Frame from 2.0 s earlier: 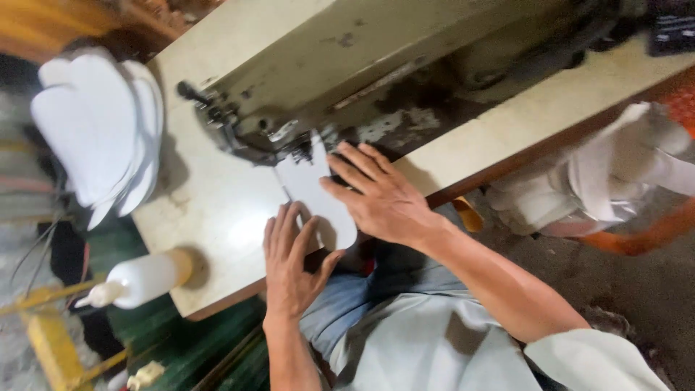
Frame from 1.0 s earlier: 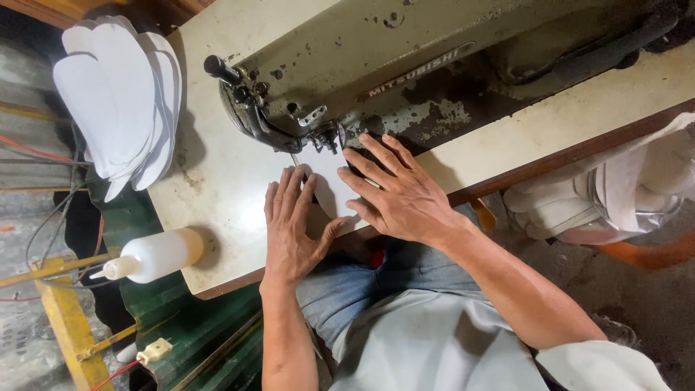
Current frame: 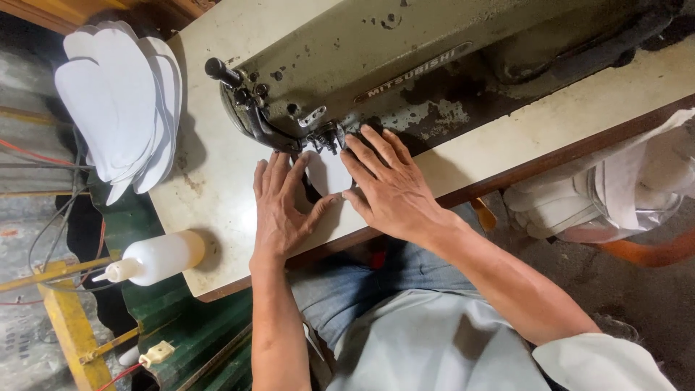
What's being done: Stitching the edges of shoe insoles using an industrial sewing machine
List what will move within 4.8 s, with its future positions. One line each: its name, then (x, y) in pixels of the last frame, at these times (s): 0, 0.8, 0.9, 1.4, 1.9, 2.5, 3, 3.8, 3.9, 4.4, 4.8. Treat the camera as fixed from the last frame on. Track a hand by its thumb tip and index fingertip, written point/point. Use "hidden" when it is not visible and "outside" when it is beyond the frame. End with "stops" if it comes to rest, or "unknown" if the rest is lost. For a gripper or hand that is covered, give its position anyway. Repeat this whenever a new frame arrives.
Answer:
white shoe insole: (319, 152) (303, 109) (300, 105) (295, 92) (270, 107) (284, 200) (327, 204) (335, 193) (334, 192) (330, 180) (327, 171)
left hand: (338, 200)/(306, 156) (335, 179)/(302, 130) (333, 177)/(303, 131) (322, 167)/(306, 152) (325, 170)/(302, 139) (326, 196)/(316, 169) (347, 231)/(337, 200) (352, 250)/(340, 218) (350, 247)/(339, 216) (348, 239)/(337, 207) (341, 230)/(332, 199)

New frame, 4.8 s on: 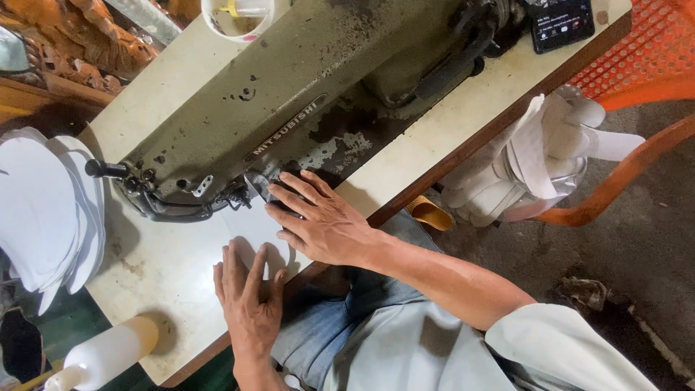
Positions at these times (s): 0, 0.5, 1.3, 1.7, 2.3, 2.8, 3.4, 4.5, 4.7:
white shoe insole: (251, 223) (242, 221) (231, 216) (228, 213) (198, 188) (190, 195) (186, 228) (234, 251) (239, 247)
left hand: (282, 274)/(263, 247) (270, 265)/(256, 242) (261, 245)/(241, 223) (261, 239)/(237, 218) (247, 235)/(237, 212) (249, 228)/(235, 207) (247, 236)/(234, 213) (275, 268)/(245, 234) (273, 279)/(248, 249)
right hand: (279, 235)/(266, 206) (278, 235)/(263, 205) (269, 235)/(255, 214) (270, 234)/(254, 215) (271, 234)/(256, 216) (271, 235)/(256, 216) (273, 234)/(257, 215) (280, 235)/(263, 212) (280, 237)/(265, 212)

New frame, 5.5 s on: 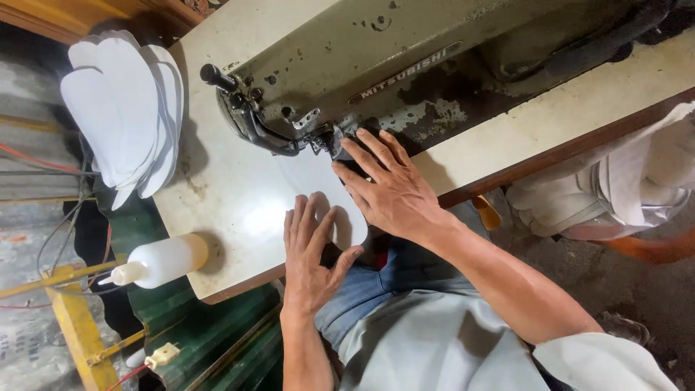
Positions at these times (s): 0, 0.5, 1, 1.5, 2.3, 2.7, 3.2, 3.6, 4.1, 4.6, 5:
white shoe insole: (324, 192) (319, 182) (315, 171) (311, 161) (297, 133) (289, 117) (281, 106) (273, 102) (249, 136) (274, 197) (318, 200)
left hand: (364, 250)/(336, 210) (356, 235)/(330, 200) (348, 223)/(324, 191) (340, 211)/(318, 181) (328, 193)/(308, 165) (321, 183)/(305, 158) (304, 174)/(303, 153) (301, 171)/(299, 145) (306, 181)/(299, 155) (320, 203)/(318, 174) (341, 225)/(350, 195)

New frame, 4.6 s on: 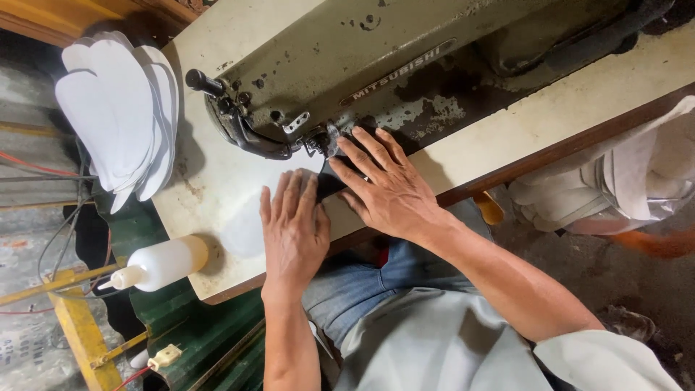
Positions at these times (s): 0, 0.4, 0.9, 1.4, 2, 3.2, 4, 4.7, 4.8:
white shoe insole: (271, 201) (316, 203) (326, 200) (309, 199) (295, 187) (307, 167) (325, 162) (308, 150) (286, 119)
left hand: (318, 207)/(316, 177) (341, 228)/(349, 197) (353, 250)/(337, 217) (352, 254)/(334, 225) (354, 244)/(315, 194) (337, 217)/(311, 184) (336, 197)/(308, 159) (318, 183)/(307, 163) (317, 181)/(304, 161)
right hand: (342, 193)/(329, 162) (359, 191)/(328, 172) (361, 186)/(330, 170) (355, 184)/(326, 176) (350, 190)/(322, 182) (364, 192)/(336, 177) (363, 191)/(345, 181) (365, 184)/(337, 168) (358, 185)/(331, 170)

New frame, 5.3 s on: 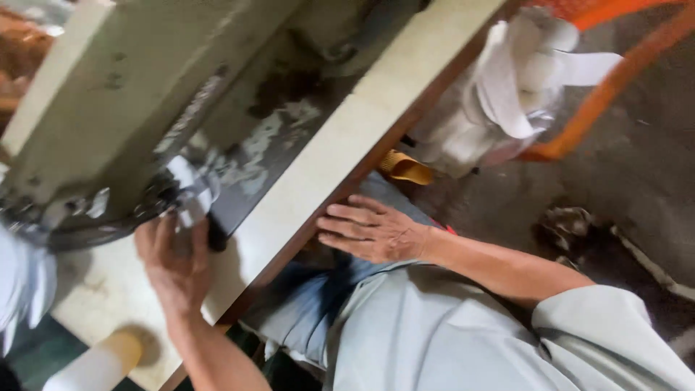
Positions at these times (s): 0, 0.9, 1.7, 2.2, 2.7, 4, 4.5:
white shoe insole: (147, 174) (102, 152) outside stops
white shoe insole: hidden (499, 99) (487, 130) (334, 265) (240, 283) (215, 250) (216, 243)
left hand: (201, 223)/(182, 219) (165, 216)/(145, 196) outside (255, 269)/(215, 271) (214, 259)/(208, 236) (211, 245)/(179, 222) (215, 245)/(178, 220)
right hand: (348, 251)/(321, 236) (485, 109)/(511, 111) (503, 138)/(497, 123) (363, 300)/(352, 283) (245, 290)/(228, 271) (253, 303)/(220, 246) (254, 306)/(217, 224)

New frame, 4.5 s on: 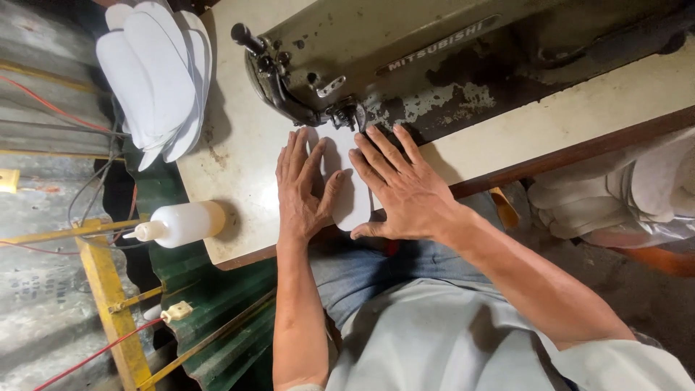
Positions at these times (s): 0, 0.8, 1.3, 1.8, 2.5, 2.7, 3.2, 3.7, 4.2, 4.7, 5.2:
white shoe insole: (343, 172) (345, 156) (334, 149) (330, 134) (330, 120) (324, 113) (313, 98) (304, 95) (286, 117) (286, 148) (316, 179)
left hand: (342, 173)/(322, 138) (345, 174)/(326, 139) (344, 176)/(326, 140) (339, 167)/(325, 133) (331, 153)/(323, 119) (330, 148)/(324, 116) (333, 151)/(326, 117) (332, 146)/(326, 119) (331, 156)/(322, 128) (339, 169)/(323, 137) (344, 194)/(337, 165)
right hand: (349, 240)/(351, 157) (351, 223)/(353, 152) (340, 209)/(354, 142) (340, 200)/(353, 145) (351, 180)/(352, 150) (353, 181)/(350, 153) (351, 182)/(350, 147) (348, 183)/(348, 142) (348, 182)/(347, 140) (348, 183)/(349, 142) (351, 181)/(350, 145)

